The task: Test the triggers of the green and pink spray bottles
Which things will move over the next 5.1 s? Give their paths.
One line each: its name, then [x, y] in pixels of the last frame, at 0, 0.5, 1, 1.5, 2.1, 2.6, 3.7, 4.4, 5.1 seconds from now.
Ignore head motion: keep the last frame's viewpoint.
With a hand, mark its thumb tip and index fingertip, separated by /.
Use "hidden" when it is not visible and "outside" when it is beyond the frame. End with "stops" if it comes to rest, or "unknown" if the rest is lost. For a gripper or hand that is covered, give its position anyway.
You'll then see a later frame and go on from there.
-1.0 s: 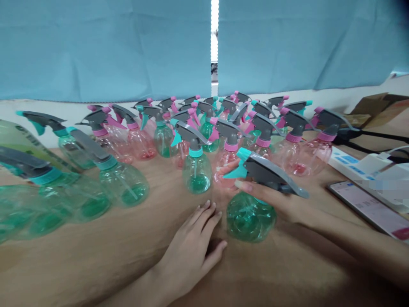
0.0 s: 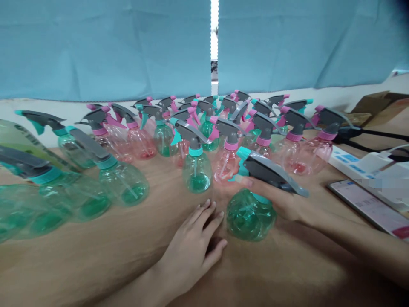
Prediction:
right hand: [236, 177]/[242, 187] [238, 184]/[233, 182] [238, 184]/[231, 179] [237, 183]/[226, 174] [237, 186]/[231, 180] [240, 186]/[233, 186] [241, 182]/[229, 174] [239, 183]/[229, 174] [239, 183]/[226, 171]

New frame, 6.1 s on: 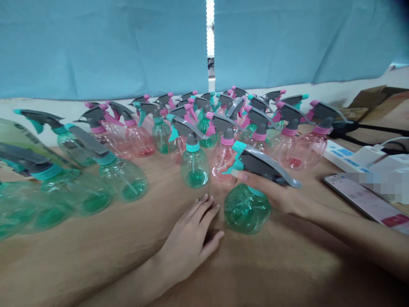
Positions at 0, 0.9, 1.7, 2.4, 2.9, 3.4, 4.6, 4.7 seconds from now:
green spray bottle: [249, 201] [251, 200] [246, 202] [156, 186] [159, 172] [158, 167] stops
green spray bottle: [194, 161] [194, 161] [194, 161] [194, 161] [194, 161] [194, 161] [225, 216] [234, 223]
left hand: [221, 233]/[219, 207] [218, 230]/[219, 205] [213, 237]/[214, 215] [139, 258]/[151, 239] [139, 259]/[151, 239] [137, 256]/[149, 236] [228, 244]/[208, 196] [240, 250]/[224, 200]
right hand: [235, 174]/[230, 175] [232, 176]/[226, 172] [248, 210]/[242, 177] [139, 190]/[152, 174] [144, 170]/[157, 156] [186, 176]/[190, 173] [219, 235]/[226, 205] [229, 227]/[237, 203]

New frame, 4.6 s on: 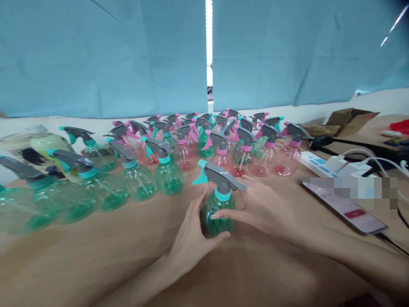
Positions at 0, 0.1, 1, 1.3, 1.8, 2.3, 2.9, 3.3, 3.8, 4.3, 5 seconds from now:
green spray bottle: [220, 207] [227, 211] [242, 192] stops
left hand: [223, 230]/[207, 193] [232, 234]/[220, 195] [229, 225]/[221, 195] [225, 223]/[221, 198] [226, 224]/[221, 198] [226, 223]/[223, 199] [226, 224]/[224, 203] stops
right hand: [215, 213]/[220, 196] [220, 204]/[228, 194] [230, 170]/[230, 172] [232, 167]/[235, 167] [233, 165]/[243, 170] [232, 167]/[231, 166] [231, 168]/[226, 166] [232, 170]/[228, 164] [233, 170]/[227, 164] [231, 167]/[235, 171] [233, 165]/[243, 170]

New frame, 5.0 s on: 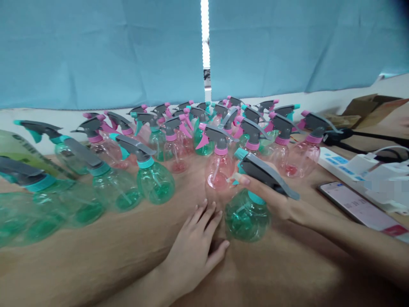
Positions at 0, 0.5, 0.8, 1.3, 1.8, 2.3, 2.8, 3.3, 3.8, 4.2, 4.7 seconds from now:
right hand: [237, 177]/[251, 184] [235, 181]/[235, 180] [234, 180]/[238, 181] [234, 179]/[228, 174] [235, 180]/[227, 173] [235, 180]/[228, 178] [237, 176]/[253, 184] [238, 176]/[255, 184] [234, 182]/[229, 175] [235, 180]/[225, 170] [234, 180]/[225, 169]

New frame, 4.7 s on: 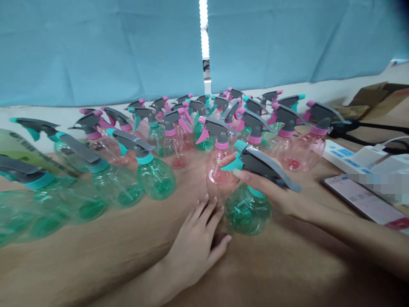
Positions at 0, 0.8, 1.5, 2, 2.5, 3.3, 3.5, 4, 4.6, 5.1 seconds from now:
right hand: [235, 174]/[226, 163] [237, 175]/[234, 172] [236, 174]/[244, 179] [236, 173]/[237, 177] [237, 175]/[230, 169] [237, 175]/[226, 166] [237, 175]/[227, 167] [237, 174]/[246, 177] [236, 173]/[252, 180] unknown

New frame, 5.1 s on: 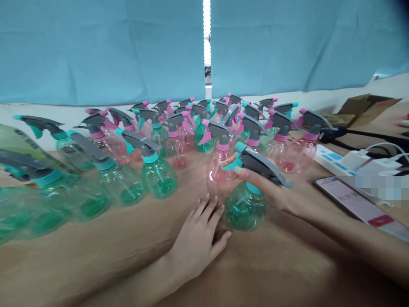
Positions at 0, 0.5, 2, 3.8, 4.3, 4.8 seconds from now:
green spray bottle: [248, 200] [242, 205] [185, 171] [196, 164] stops
pink spray bottle: [221, 159] [221, 159] [221, 159] [261, 216] [279, 209] [262, 201]
left hand: [228, 234]/[224, 208] [229, 235]/[224, 208] [202, 259]/[205, 233] [263, 239]/[245, 194] [259, 239]/[249, 198] [229, 234]/[231, 200]

